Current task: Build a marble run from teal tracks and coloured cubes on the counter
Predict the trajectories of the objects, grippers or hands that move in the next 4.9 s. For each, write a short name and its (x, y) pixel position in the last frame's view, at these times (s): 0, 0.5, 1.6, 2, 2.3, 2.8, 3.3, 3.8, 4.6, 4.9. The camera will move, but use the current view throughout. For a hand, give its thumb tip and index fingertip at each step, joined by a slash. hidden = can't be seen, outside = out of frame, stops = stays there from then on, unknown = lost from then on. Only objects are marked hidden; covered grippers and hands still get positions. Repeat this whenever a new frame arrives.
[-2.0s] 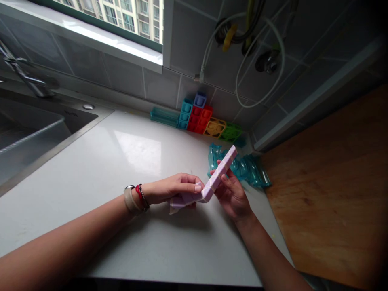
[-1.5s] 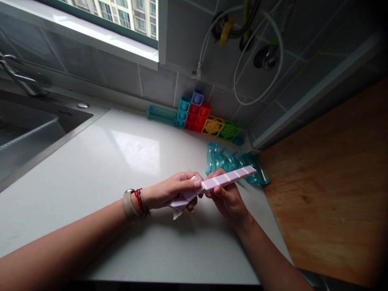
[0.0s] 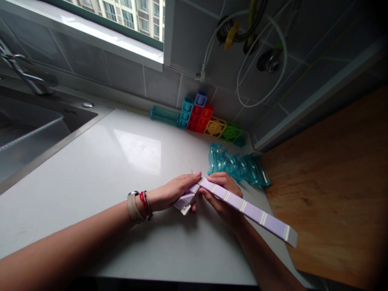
lilac snake twist puzzle: (222, 193) (226, 181) (221, 174) (221, 176) (224, 175) (224, 198) (228, 189) (224, 175) (224, 177) (229, 184)
left hand: (203, 172)/(203, 192) (201, 174)/(209, 191) (199, 168)/(203, 183) (203, 176)/(204, 177) (205, 176)/(209, 180) (198, 168)/(204, 183) (199, 166)/(206, 178) (206, 184)/(210, 175) (206, 182)/(205, 182) (209, 191)/(206, 187)
right hand: (202, 192)/(207, 182) (215, 187)/(217, 175) (219, 178)/(218, 170) (211, 180)/(213, 169) (206, 183)/(210, 175) (205, 190)/(206, 184) (209, 185)/(215, 177) (226, 174)/(224, 171) (226, 178)/(220, 175) (212, 186)/(212, 185)

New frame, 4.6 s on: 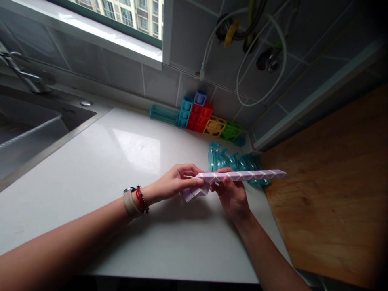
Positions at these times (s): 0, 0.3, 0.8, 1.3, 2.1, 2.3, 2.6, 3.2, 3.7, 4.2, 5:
lilac snake twist puzzle: (223, 176) (229, 183) (243, 194) (243, 182) (241, 212) (242, 212) (245, 216) (258, 197) (250, 190) (235, 198) (239, 175)
left hand: (205, 182)/(204, 181) (208, 191)/(206, 187) (203, 186)/(201, 181) (208, 190)/(209, 169) (203, 173)/(207, 177) (204, 177)/(207, 173) (206, 183)/(209, 171) (207, 192)/(211, 192) (201, 200)/(200, 202) (197, 215)/(197, 237) (203, 188)/(207, 175)
right hand: (225, 177)/(220, 174) (211, 185)/(211, 185) (206, 187)/(214, 191) (221, 178)/(223, 183) (204, 189)/(211, 180) (204, 188)/(207, 176) (206, 191)/(206, 177) (213, 193)/(209, 184) (210, 199)/(207, 186) (219, 224)/(214, 208) (217, 185)/(214, 173)

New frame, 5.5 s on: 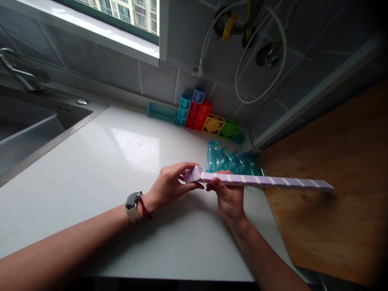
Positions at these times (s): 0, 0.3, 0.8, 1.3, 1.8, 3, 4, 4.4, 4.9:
lilac snake twist puzzle: (250, 180) (250, 177) (237, 171) (237, 173) (263, 204) (248, 170) (254, 168) (266, 177) (269, 209)
left hand: (201, 185)/(199, 169) (201, 183)/(199, 171) (202, 193)/(205, 177) (204, 191)/(206, 187) (203, 180)/(205, 179) (198, 184)/(201, 202) (195, 193)/(199, 182) (196, 167)/(194, 172) (192, 162)/(195, 177)
right hand: (211, 178)/(216, 177) (212, 176)/(214, 176) (222, 174)/(216, 176) (215, 183)/(214, 177) (208, 186)/(216, 177) (205, 193)/(210, 179) (214, 188)/(219, 175) (214, 185)/(223, 175) (199, 191)/(206, 171)

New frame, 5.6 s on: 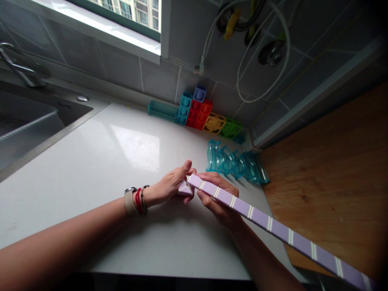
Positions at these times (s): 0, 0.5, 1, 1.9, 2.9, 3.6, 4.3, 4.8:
lilac snake twist puzzle: (267, 222) (275, 212) (277, 215) (263, 222) (270, 220) (257, 224) (259, 221) (258, 228)
left hand: (193, 161)/(194, 188) (198, 181)/(173, 218) (195, 169)/(187, 199) (192, 161)/(196, 179) (198, 171)/(201, 180) (198, 169)/(203, 165) (198, 173)/(202, 170) (199, 176)/(202, 175)
right hand: (200, 191)/(199, 178) (197, 219)/(187, 206) (198, 213)/(191, 197) (201, 193)/(201, 179) (202, 195)/(201, 181) (205, 183)/(204, 170) (203, 184)/(204, 169) (201, 184)/(201, 175)

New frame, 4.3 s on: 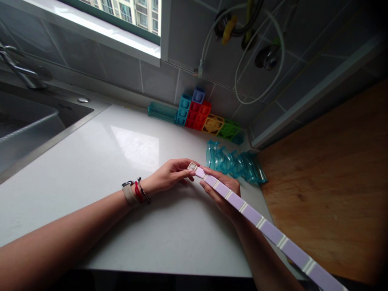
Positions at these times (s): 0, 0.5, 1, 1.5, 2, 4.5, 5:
lilac snake twist puzzle: (256, 218) (255, 225) (233, 229) (253, 207) (198, 172) (105, 142) (107, 142)
left hand: (197, 172)/(201, 170) (198, 176)/(201, 175) (198, 166)/(187, 181) (196, 167)/(187, 179) (198, 168)/(203, 173) (107, 153)/(101, 145) (109, 152)/(102, 143)
right hand: (202, 184)/(202, 169) (200, 184)/(200, 174) (199, 188)/(196, 175) (193, 203)/(193, 194) unknown

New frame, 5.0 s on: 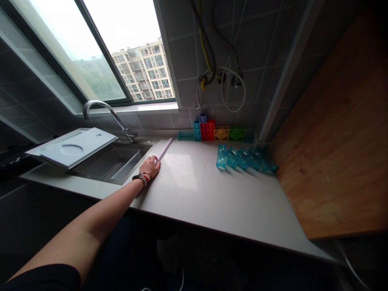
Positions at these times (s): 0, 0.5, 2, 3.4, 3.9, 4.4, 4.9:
lilac snake twist puzzle: (159, 159) (163, 153) (152, 166) stops
translucent teal track piece: (222, 157) (222, 157) (222, 157) (202, 158) (201, 157) (193, 181) (198, 186)
left hand: (160, 163)/(157, 159) (169, 161)/(168, 155) (193, 190)/(192, 179) (176, 203)/(182, 201) (177, 204)/(184, 199) (187, 211)/(193, 196) (197, 205)/(201, 194)

